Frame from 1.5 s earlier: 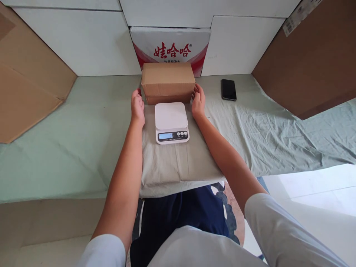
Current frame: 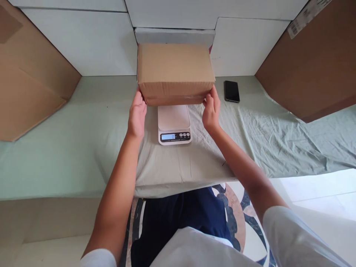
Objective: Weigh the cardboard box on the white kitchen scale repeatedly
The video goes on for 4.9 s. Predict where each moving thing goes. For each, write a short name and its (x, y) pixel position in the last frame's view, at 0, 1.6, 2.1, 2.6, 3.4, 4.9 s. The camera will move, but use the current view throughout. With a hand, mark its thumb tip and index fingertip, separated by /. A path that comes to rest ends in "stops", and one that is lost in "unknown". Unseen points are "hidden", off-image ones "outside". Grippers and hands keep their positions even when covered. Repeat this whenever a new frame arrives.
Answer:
small brown cardboard box: (175, 74) (176, 101) stops
left hand: (146, 98)/(147, 82) (146, 130)/(146, 109) (147, 128)/(147, 108) (146, 130)/(146, 109) (114, 124)/(126, 111) unknown
right hand: (203, 92)/(200, 78) (209, 121)/(203, 105) (209, 119)/(202, 105) (209, 119)/(202, 104) (219, 113)/(212, 102) (219, 111)/(210, 103)

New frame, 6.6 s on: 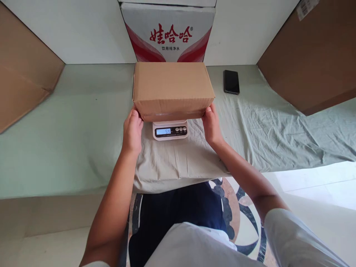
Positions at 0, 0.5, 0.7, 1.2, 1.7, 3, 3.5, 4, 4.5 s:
small brown cardboard box: (173, 91) (167, 55) (167, 66) (167, 72) (167, 73) (167, 72) (166, 72) (162, 59) (168, 87)
left hand: (135, 108)/(144, 101) (117, 76)/(136, 68) (128, 73)/(142, 73) (128, 76)/(143, 77) (115, 81)/(134, 81) (145, 85)/(145, 83) unknown
right hand: (208, 106)/(199, 96) (192, 74)/(194, 62) (187, 76)/(190, 67) (186, 80)/(190, 71) (197, 79)/(197, 75) (185, 82)/(188, 75) (182, 88)/(185, 77) (184, 82)/(190, 62) (192, 120)/(195, 95)

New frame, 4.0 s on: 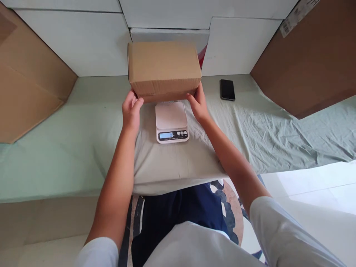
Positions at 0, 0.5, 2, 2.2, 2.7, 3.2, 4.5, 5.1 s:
small brown cardboard box: (164, 72) (169, 96) (170, 101) stops
right hand: (183, 91)/(188, 74) (191, 124)/(194, 102) (191, 122)/(193, 105) (198, 119)/(201, 100) (212, 111)/(211, 101) (210, 111)/(208, 102) (206, 111)/(203, 104) (206, 112)/(203, 104)

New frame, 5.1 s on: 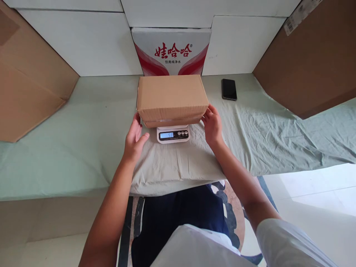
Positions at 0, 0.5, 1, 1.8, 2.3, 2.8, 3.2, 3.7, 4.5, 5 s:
small brown cardboard box: (172, 100) (172, 100) (172, 100) (167, 73) (168, 68) (166, 80) stops
left hand: (150, 134)/(138, 111) (154, 138)/(140, 113) (159, 142)/(140, 111) (149, 114)/(139, 79) (153, 93)/(147, 74) unknown
right hand: (207, 112)/(205, 104) (201, 118)/(201, 101) (197, 121)/(196, 100) (187, 107)/(203, 75) (184, 86)/(195, 65) (185, 89)/(190, 77) (191, 85)/(194, 77) (203, 87)/(202, 79) (189, 89)/(184, 81) (184, 92)/(183, 81)

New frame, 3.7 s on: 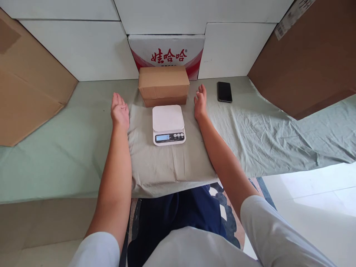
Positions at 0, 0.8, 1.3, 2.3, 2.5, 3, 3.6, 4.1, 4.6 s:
small brown cardboard box: (164, 85) (163, 85) (164, 85) (167, 98) (167, 100) (168, 103) stops
left hand: (125, 102)/(114, 93) (137, 93)/(142, 89) (139, 95)/(141, 89) (122, 126)/(140, 108) (122, 128)/(140, 110) (124, 128)/(138, 111) (123, 128)/(139, 111) (117, 130)/(134, 111) (120, 130)/(136, 113)
right hand: (198, 90)/(198, 82) (184, 91)/(180, 84) (179, 95)/(179, 84) (187, 122)/(194, 100) (186, 124)/(193, 103) (187, 124)/(192, 104) (188, 124)/(195, 105) (198, 118)/(202, 103) (194, 119)/(197, 105)

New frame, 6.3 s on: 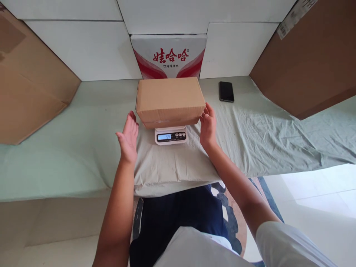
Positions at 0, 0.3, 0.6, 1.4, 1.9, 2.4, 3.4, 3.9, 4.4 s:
small brown cardboard box: (170, 102) (170, 102) (170, 102) (170, 102) (167, 96) (162, 64) (167, 85) stops
left hand: (113, 130)/(132, 109) (112, 130)/(132, 109) (112, 130)/(133, 109) (115, 129)/(135, 110) (108, 127)/(138, 107) (107, 77)/(135, 74) (112, 94)/(125, 88) (114, 93)/(132, 87) (136, 91)/(145, 89)
right hand: (203, 115)/(204, 104) (204, 113)/(203, 104) (203, 113)/(202, 104) (204, 113)/(201, 103) (192, 119)/(193, 99) (188, 82)/(191, 65) (199, 85)/(202, 79) (204, 88)/(205, 83) unknown

